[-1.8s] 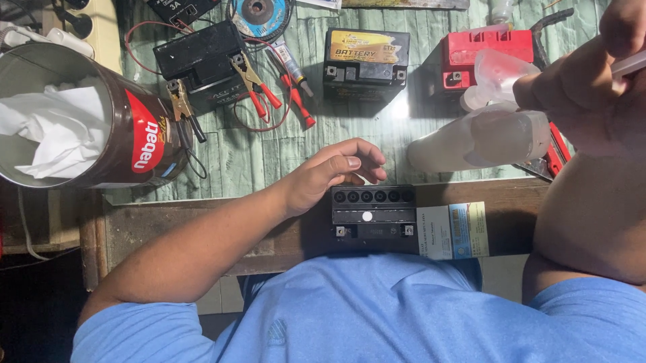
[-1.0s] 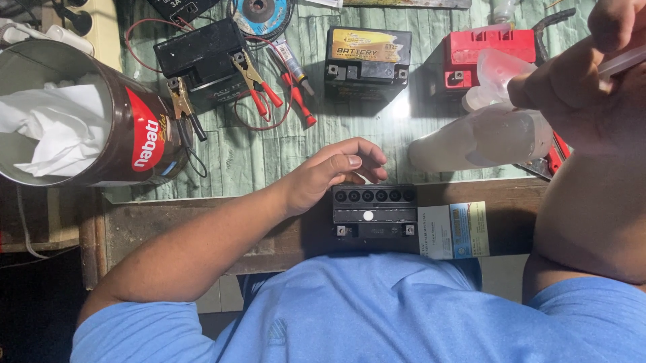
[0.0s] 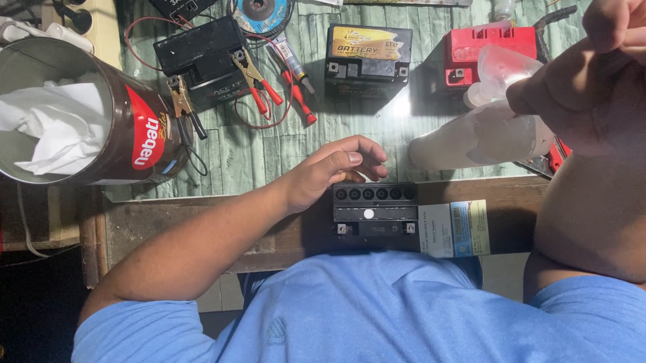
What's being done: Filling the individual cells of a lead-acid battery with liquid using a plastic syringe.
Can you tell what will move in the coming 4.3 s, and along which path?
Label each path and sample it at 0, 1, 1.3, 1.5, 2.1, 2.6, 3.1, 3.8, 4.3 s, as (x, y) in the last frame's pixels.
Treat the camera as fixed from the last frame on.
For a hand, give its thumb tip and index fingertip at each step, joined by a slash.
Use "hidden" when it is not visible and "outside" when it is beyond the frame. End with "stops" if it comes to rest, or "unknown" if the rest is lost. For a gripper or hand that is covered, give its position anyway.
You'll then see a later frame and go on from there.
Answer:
clear plastic syringe: hidden hidden hidden hidden hidden (560, 97) (492, 181) hidden hidden
left hand: (360, 158)/(383, 161) (359, 160)/(383, 163) (359, 160)/(383, 163) (359, 160)/(383, 163) (359, 160)/(382, 163) (346, 141)/(367, 144) (338, 134)/(361, 136) (346, 140)/(365, 144) (346, 142)/(366, 146)
right hand: (599, 44)/(593, 51) (614, 42)/(605, 59) (607, 44)/(607, 52) (604, 41)/(602, 50) (606, 48)/(590, 49) (616, 61)/(609, 71) (513, 241)/(502, 224) (364, 209)/(355, 192) (361, 208)/(342, 185)

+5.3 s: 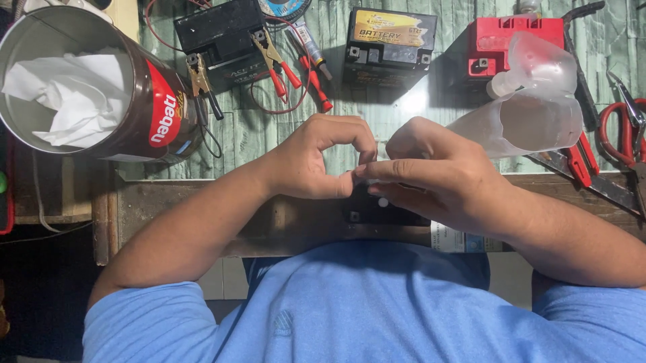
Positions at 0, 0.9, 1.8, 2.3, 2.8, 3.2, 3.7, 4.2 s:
clear plastic syringe: (369, 173) (370, 175) (380, 174) (369, 167) (377, 172) (381, 171) (382, 172) (386, 170)
left hand: (360, 175)/(362, 170) (372, 192)/(385, 178) (375, 176)/(399, 175) (361, 174)/(393, 173) (352, 174)/(402, 170) (375, 175)/(405, 170) (375, 174)/(402, 172) (379, 176)/(400, 172)
right hand: (380, 189)/(364, 167) (380, 183)/(366, 165) (382, 185)/(393, 168) (374, 179)/(396, 170) (375, 177)/(404, 169) (381, 175)/(406, 166) (385, 169)/(397, 152) (386, 166)/(399, 151)

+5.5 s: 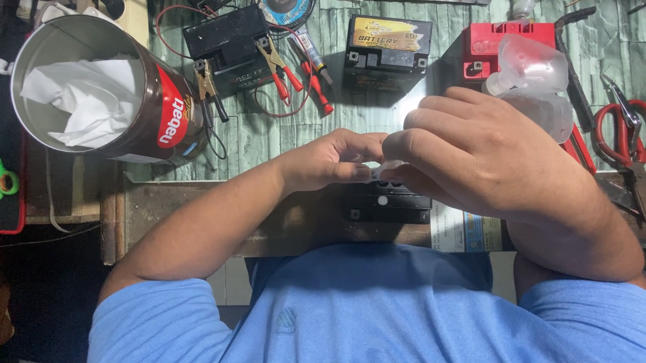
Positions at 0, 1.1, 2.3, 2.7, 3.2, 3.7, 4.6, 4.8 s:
left hand: (374, 175)/(388, 175) (363, 173)/(392, 177) (370, 174)/(391, 175) (373, 174)/(405, 169) (374, 174)/(393, 178) (373, 172)/(401, 175) (370, 169)/(394, 178) (371, 171)/(395, 177)
right hand: (387, 165)/(397, 149) (372, 182)/(385, 155) (379, 168)/(398, 150) (372, 167)/(416, 154) (380, 168)/(419, 162) (386, 168)/(421, 161) (377, 167)/(413, 155) (377, 167)/(421, 158)

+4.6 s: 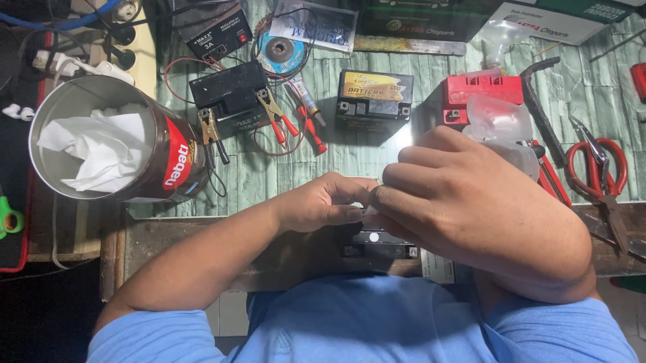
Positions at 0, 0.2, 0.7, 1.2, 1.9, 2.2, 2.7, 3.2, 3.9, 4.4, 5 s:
left hand: (360, 213)/(383, 218) (361, 214)/(384, 217) (361, 215)/(392, 212) (362, 213)/(389, 211) (363, 213)/(393, 209) (363, 214)/(393, 207) (362, 213)/(390, 210) (360, 215)/(391, 211) (361, 220)/(387, 218) stops
right hand: (366, 216)/(397, 205) (365, 215)/(404, 208) (366, 221)/(401, 210) (369, 215)/(399, 202) (368, 212)/(399, 205) (367, 213)/(400, 205) (369, 212)/(404, 204) (371, 219)/(404, 212) (371, 223)/(404, 219) stops

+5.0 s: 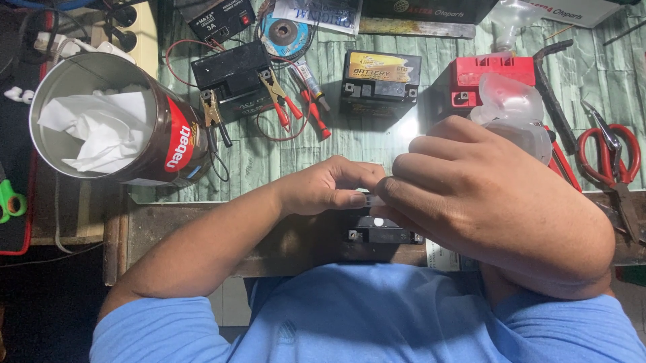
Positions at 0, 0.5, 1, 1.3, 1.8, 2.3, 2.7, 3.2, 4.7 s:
clear plastic syringe: (374, 200) (374, 200) (374, 199) (373, 200) (373, 199) (378, 197) (377, 199) (372, 196) (603, 122)
left hand: (366, 201)/(389, 202) (365, 201)/(389, 202) (366, 201)/(389, 205) (366, 201)/(389, 204) (366, 200)/(390, 204) (368, 199)/(390, 199) (368, 199)/(393, 199) (363, 193)/(385, 199) (345, 141)/(379, 133)
right hand: (379, 200)/(409, 198) (381, 200)/(408, 197) (378, 204)/(403, 196) (377, 200)/(414, 201) (377, 205)/(401, 196) (379, 204)/(403, 188) (375, 218)/(369, 180) (383, 206)/(379, 186) outside

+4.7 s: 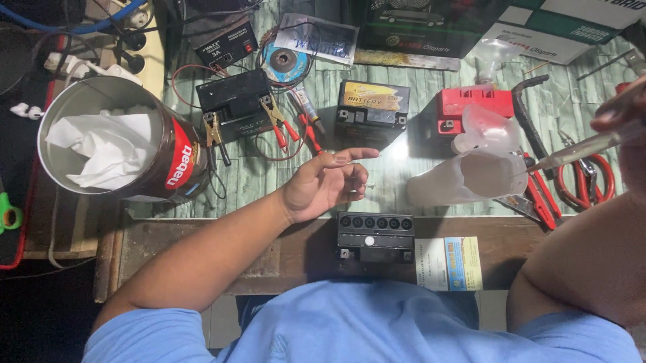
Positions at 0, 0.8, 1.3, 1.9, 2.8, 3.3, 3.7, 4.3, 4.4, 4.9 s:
clear plastic syringe: (580, 150) (614, 124) (601, 129) (578, 124) (564, 119) (569, 116) (570, 115) hidden hidden hidden
left hand: (344, 162)/(376, 155) (323, 182)/(371, 162) (322, 180)/(369, 158) (324, 182)/(370, 154) (326, 177)/(370, 153) (325, 172)/(371, 154) (327, 172)/(372, 154) (325, 176)/(371, 156) stops
right hand: (640, 139)/(638, 108) (602, 143)/(603, 137) (580, 142)/(597, 151) (615, 95)/(563, 138) (598, 93)/(552, 110) (595, 100)/(553, 110) (589, 95)/(552, 112) (588, 99)/(552, 109) (586, 98)/(553, 106) (577, 104)/(550, 106)

